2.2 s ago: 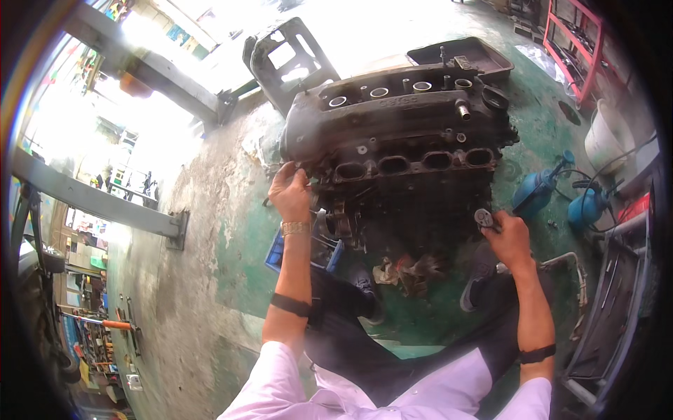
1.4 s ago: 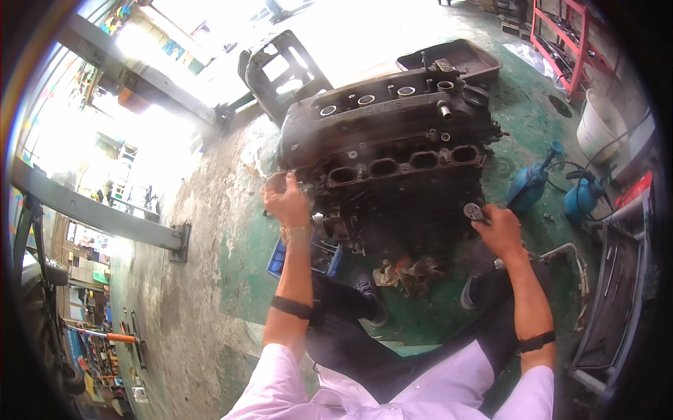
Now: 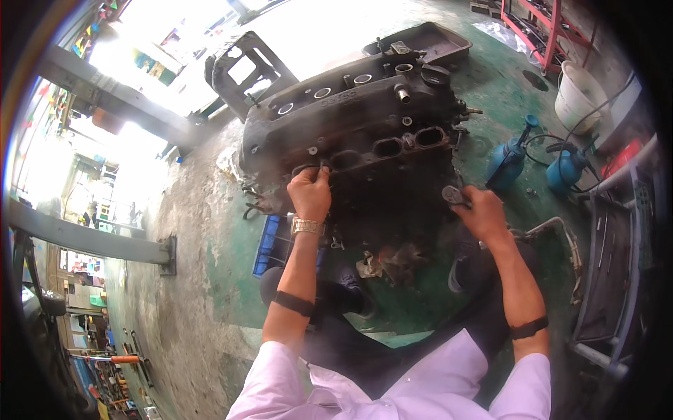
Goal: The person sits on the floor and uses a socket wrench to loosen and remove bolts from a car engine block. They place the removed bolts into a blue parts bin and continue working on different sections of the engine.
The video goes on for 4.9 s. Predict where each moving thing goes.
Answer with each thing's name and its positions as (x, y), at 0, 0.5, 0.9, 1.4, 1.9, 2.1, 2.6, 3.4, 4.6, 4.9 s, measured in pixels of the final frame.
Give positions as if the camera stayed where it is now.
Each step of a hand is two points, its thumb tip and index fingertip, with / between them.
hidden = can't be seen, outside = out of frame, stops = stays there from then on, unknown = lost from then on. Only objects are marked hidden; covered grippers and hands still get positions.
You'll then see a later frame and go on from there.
left hand: (325, 166)/(322, 171) (367, 168)/(356, 157) (379, 170)/(367, 147) (365, 164)/(348, 140) (365, 162)/(352, 141) (324, 146)/(318, 143) (328, 142)/(317, 146) (319, 153)/(312, 154) (315, 162)/(310, 160) (315, 165)/(307, 160)

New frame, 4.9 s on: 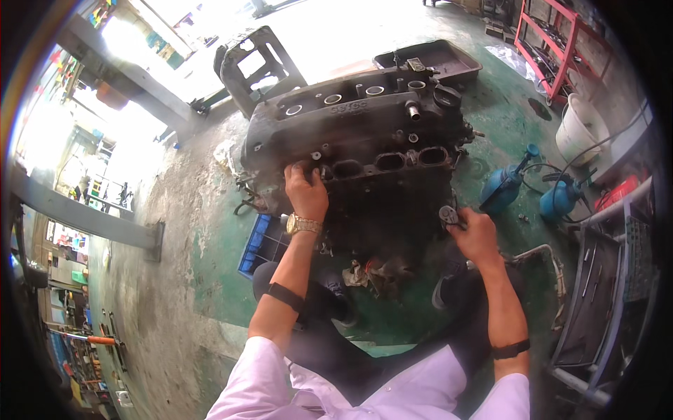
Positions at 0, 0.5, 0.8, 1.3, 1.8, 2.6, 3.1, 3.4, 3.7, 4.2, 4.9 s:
chrome ratchet socket wrench: (456, 220) (455, 221) (455, 221) (453, 221) (456, 222) (466, 195) (475, 161) (455, 169) hidden hidden hidden
left hand: (315, 170)/(308, 164) (317, 174)/(311, 164) (323, 174)/(313, 163) (328, 175)/(314, 160) (330, 172)/(312, 160) (335, 163)/(315, 151) (335, 165)/(321, 153) (340, 168)/(320, 155) (327, 161)/(323, 151) (315, 160)/(320, 147) (320, 159)/(297, 140)
right hand: (452, 228)/(460, 217) (451, 228)/(458, 218) (451, 228)/(459, 217) (451, 228)/(459, 219) (452, 230)/(461, 217) (495, 136)/(498, 117) (457, 155)/(463, 151) (437, 168)/(443, 165) (437, 173)/(440, 166) (445, 176)/(447, 169) (445, 174)/(453, 166)

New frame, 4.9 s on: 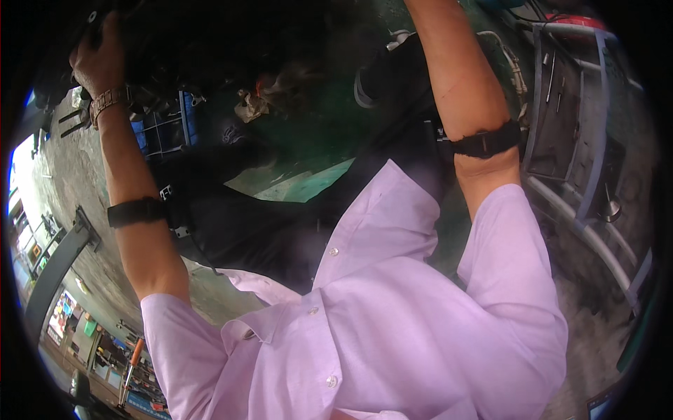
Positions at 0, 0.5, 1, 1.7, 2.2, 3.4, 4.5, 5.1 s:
left hand: (117, 17)/(92, 24) (111, 22)/(99, 22) (123, 16)/(101, 26) (113, 24)/(102, 27) (113, 24)/(101, 27) (116, 29)/(102, 32) (131, 18)/(114, 23) (132, 15)/(116, 20)

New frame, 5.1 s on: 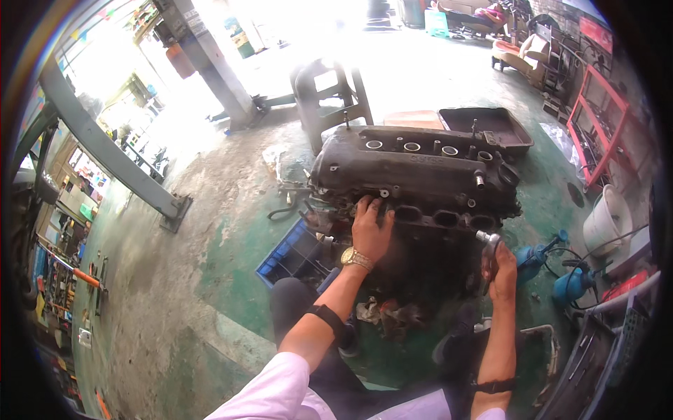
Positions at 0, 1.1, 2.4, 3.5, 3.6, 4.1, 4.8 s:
chrome ratchet socket wrench: (490, 258) (496, 250) (509, 251) stops
left hand: (390, 212)/(380, 199) (388, 209)/(377, 198) (386, 204)/(376, 192) (385, 216)/(372, 189) (386, 217)/(369, 188) (389, 218)/(360, 195) (382, 215)/(363, 196)
right hand: (501, 242)/(488, 250) (504, 234)/(494, 239) (520, 235)/(504, 237) (516, 236)/(508, 245) (516, 237)/(508, 244) (518, 237)/(510, 241) (514, 237)/(506, 245)

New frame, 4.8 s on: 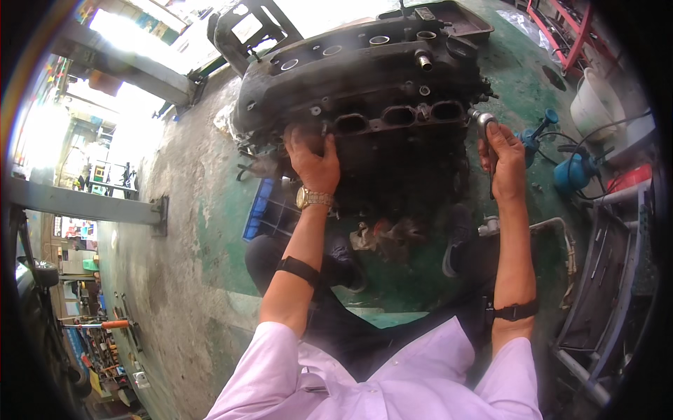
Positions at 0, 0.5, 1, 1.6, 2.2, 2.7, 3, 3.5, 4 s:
chrome ratchet socket wrench: (489, 147) (490, 150) (492, 154) (414, 173) (399, 168) (399, 165) (398, 164) (401, 164) (405, 166)
left hand: (329, 136)/(299, 124) (365, 161)/(355, 158) (379, 149)/(380, 163) (372, 149)/(383, 153) (371, 153)/(380, 147) (373, 155)/(383, 150) (373, 151)/(382, 148) (376, 158)/(389, 153) (375, 155)/(385, 155)
right hand: (492, 123)/(485, 134) (492, 128)/(484, 136) (494, 132)/(488, 143) (404, 182)/(407, 169) (386, 178)/(390, 166) (388, 175)/(391, 163) (390, 175)/(393, 162) (395, 175)/(404, 160) (410, 170)/(415, 154)

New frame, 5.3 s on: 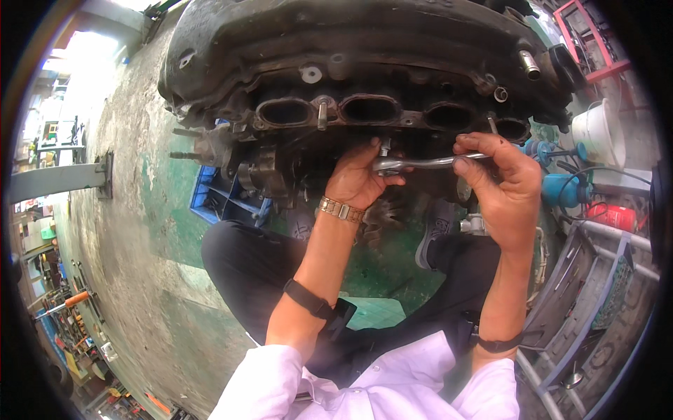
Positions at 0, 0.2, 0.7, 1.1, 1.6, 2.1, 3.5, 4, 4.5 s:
chrome ratchet socket wrench: (426, 163) (426, 162) (425, 164) (416, 164) (417, 165) (420, 164) (408, 169) (423, 178) (428, 177)
left hand: (388, 160)/(395, 143) (388, 159)/(395, 145) (389, 154)/(385, 135) (370, 136)/(379, 129) (370, 141)/(377, 136) (363, 140)/(378, 137) (367, 140)/(382, 137) (373, 141)/(382, 136) (360, 138)/(375, 138)
right hand: (459, 164)/(463, 142) (460, 161)/(465, 139) (469, 165)/(475, 154) (449, 160)/(453, 163) (448, 158)/(456, 154) (432, 173)/(448, 163) (415, 177)/(422, 171) (437, 189)/(442, 177) (441, 183)/(448, 170)

